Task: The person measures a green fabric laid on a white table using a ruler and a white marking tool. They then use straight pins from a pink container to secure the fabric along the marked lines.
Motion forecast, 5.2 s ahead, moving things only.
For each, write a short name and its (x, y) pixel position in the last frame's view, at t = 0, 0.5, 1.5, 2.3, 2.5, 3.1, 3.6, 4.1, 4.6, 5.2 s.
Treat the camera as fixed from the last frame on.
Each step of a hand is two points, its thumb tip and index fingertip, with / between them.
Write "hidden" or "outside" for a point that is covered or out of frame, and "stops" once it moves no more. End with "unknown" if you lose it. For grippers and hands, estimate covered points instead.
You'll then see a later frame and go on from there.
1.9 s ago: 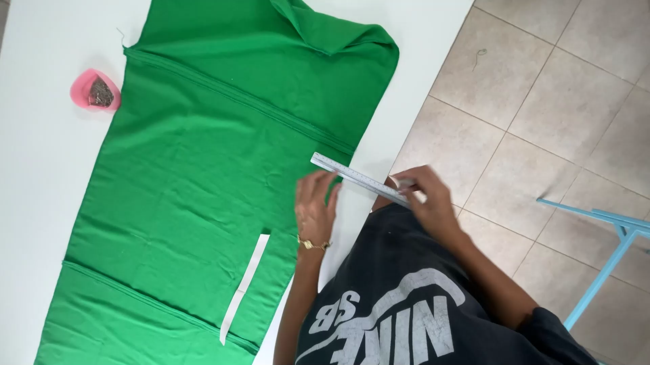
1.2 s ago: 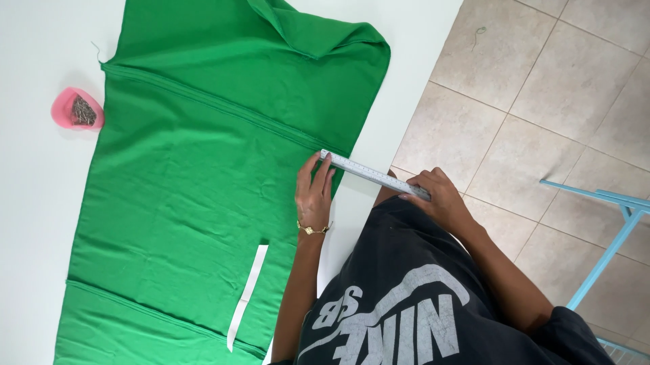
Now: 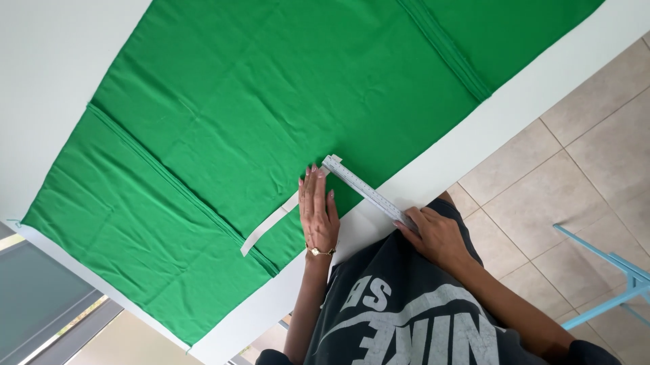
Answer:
white triangular ruler: (376, 199) (371, 196) (429, 160) (497, 133) (496, 135) (498, 138) stops
left hand: (331, 189)/(322, 171) (342, 190)/(340, 170) (342, 190)/(326, 168) (473, 131)/(492, 106) (476, 131)/(495, 107) (474, 131)/(494, 108) stops
right hand: (398, 225)/(407, 220) (395, 224)/(403, 218) (453, 197)/(464, 183) (507, 168)/(514, 163) (506, 171)/(515, 164) (509, 172)/(517, 167) stops

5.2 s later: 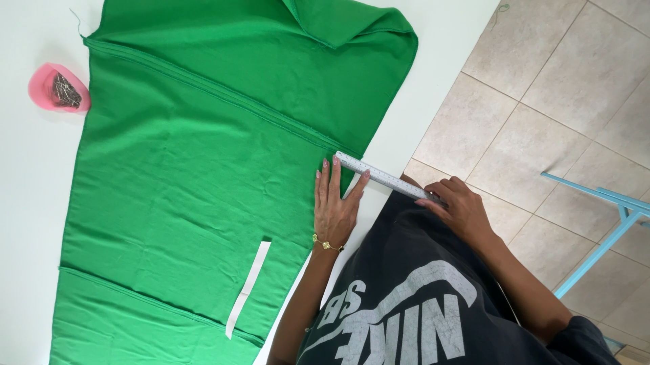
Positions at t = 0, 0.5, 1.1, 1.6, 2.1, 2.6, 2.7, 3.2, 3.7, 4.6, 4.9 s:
white triangular ruler: (394, 182) (390, 191) (391, 192) (391, 193) (394, 195) (399, 199) (400, 200) (401, 201) (399, 203) (382, 206) (361, 251)
small white marking chalk: hidden hidden hidden hidden (445, 185) (351, 157) (343, 158) (342, 160) (340, 160) (429, 201) (407, 243)
left hand: (361, 189)/(369, 171) (361, 198)/(368, 178) (359, 198)/(366, 179) (359, 198)/(366, 180) (358, 196)/(366, 179) (356, 196)/(366, 180) (357, 197)/(366, 179) (357, 195)/(367, 179) (357, 195)/(367, 180) (356, 223)/(358, 204) (339, 268)/(338, 250)
right hand: (419, 200)/(427, 193) (415, 211)/(422, 202) (413, 211)/(421, 203) (413, 211)/(422, 203) (443, 183)/(438, 179) (349, 159)/(344, 155) (345, 157)/(340, 155) (345, 157)/(346, 160) (345, 155)/(345, 159) (431, 205)/(436, 200) (404, 249)/(411, 239)

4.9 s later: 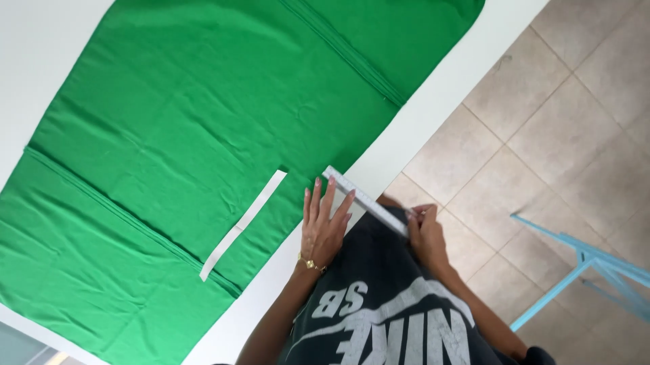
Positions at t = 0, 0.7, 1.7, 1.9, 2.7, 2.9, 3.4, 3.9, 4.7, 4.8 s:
white triangular ruler: (371, 206) (349, 215) (356, 226) (360, 228) (361, 227) (360, 228) (353, 218) (397, 181) (358, 52) (333, 43)
small white marking chalk: (413, 213) (388, 225) (394, 220) (377, 193) (318, 177) (342, 157) (382, 224) (425, 197) (368, 35) (333, 24)
left hand: (351, 211)/(355, 191) (328, 226)/(333, 203) (326, 223)/(332, 204) (326, 221)/(332, 203) (324, 220)/(332, 203) (325, 220)/(332, 203) (324, 222)/(330, 205) (303, 242)/(297, 220) (349, 200)/(339, 183) (358, 194)/(350, 175)
right hand: (410, 217)/(417, 210) (386, 229)/(391, 225) (392, 224)/(394, 216) (373, 193)/(372, 188) (321, 173)/(322, 175) (346, 158)/(339, 155) (383, 226)/(385, 221) (424, 200)/(429, 194) (371, 40)/(368, 27) (337, 27)/(333, 18)

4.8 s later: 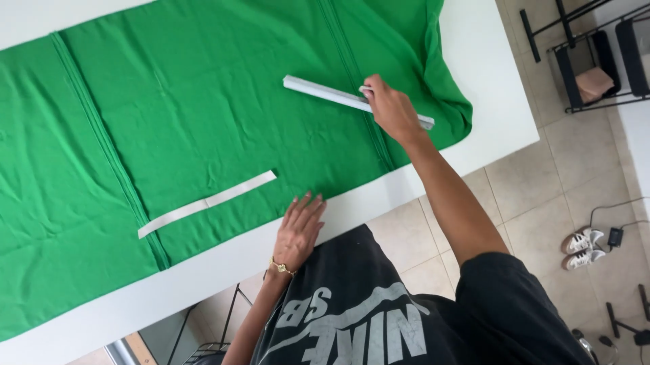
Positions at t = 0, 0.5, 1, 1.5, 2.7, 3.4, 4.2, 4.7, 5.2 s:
white triangular ruler: (357, 102) (339, 94) (344, 92) stops
small white marking chalk: (366, 89) (394, 106) hidden hidden hidden hidden hidden (523, 85) hidden
left hand: (324, 221)/(326, 203) (375, 171)/(376, 170) (376, 166)/(376, 165) (365, 159)/(363, 153) (373, 149)/(365, 146) (332, 167)/(319, 168) (388, 167)/(389, 148) stops
right hand: (367, 93)/(368, 86) (394, 107)/(392, 88) (387, 166)/(384, 155) (383, 151)/(383, 146) (380, 151)/(383, 145) (386, 147)/(392, 140) (430, 103)/(441, 68) (516, 82)/(516, 63) (503, 94)/(505, 88)

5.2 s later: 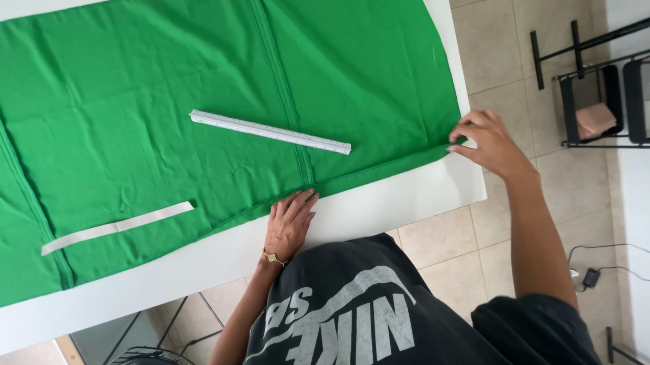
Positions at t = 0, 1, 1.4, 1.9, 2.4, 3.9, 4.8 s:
white triangular ruler: (270, 132) (270, 132) (269, 130) (435, 142) (479, 275) (431, 130) (408, 180)
left hand: (312, 211)/(318, 196) (317, 200)/(303, 176) (309, 241)/(315, 239) (353, 217)/(356, 184) (387, 247)/(395, 216) (371, 224)/(373, 220) (365, 251)/(377, 249)
right hand: (453, 150)/(455, 144) (406, 135)/(407, 129) (326, 147)/(333, 138) (430, 218)/(427, 222) (437, 321)/(424, 321) (415, 184)/(406, 187) (407, 248)/(407, 253)

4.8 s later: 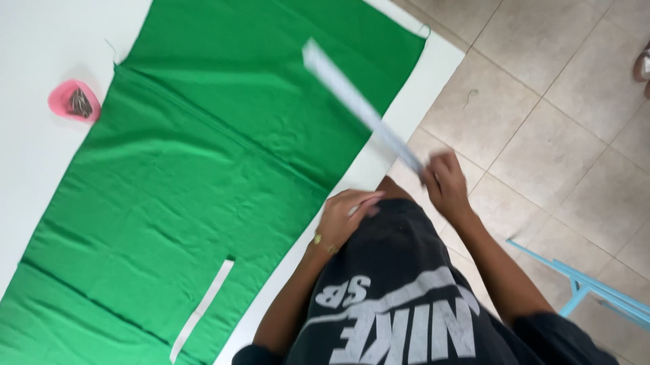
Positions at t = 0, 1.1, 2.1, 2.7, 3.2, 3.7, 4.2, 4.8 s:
white triangular ruler: (368, 114) (387, 184) (391, 180) (388, 181) (385, 185) (386, 185) stops
left hand: (377, 202)/(386, 193) (368, 194)/(376, 173) (366, 191)/(376, 170) (365, 196)/(377, 176) (368, 196)/(379, 176) stops
right hand: (420, 169)/(424, 172) (435, 221)/(439, 220) (439, 209)/(431, 205) (435, 206)/(436, 229) (431, 207)/(427, 230) (432, 207)/(429, 229) (435, 206)/(434, 229) (395, 145)/(390, 139)

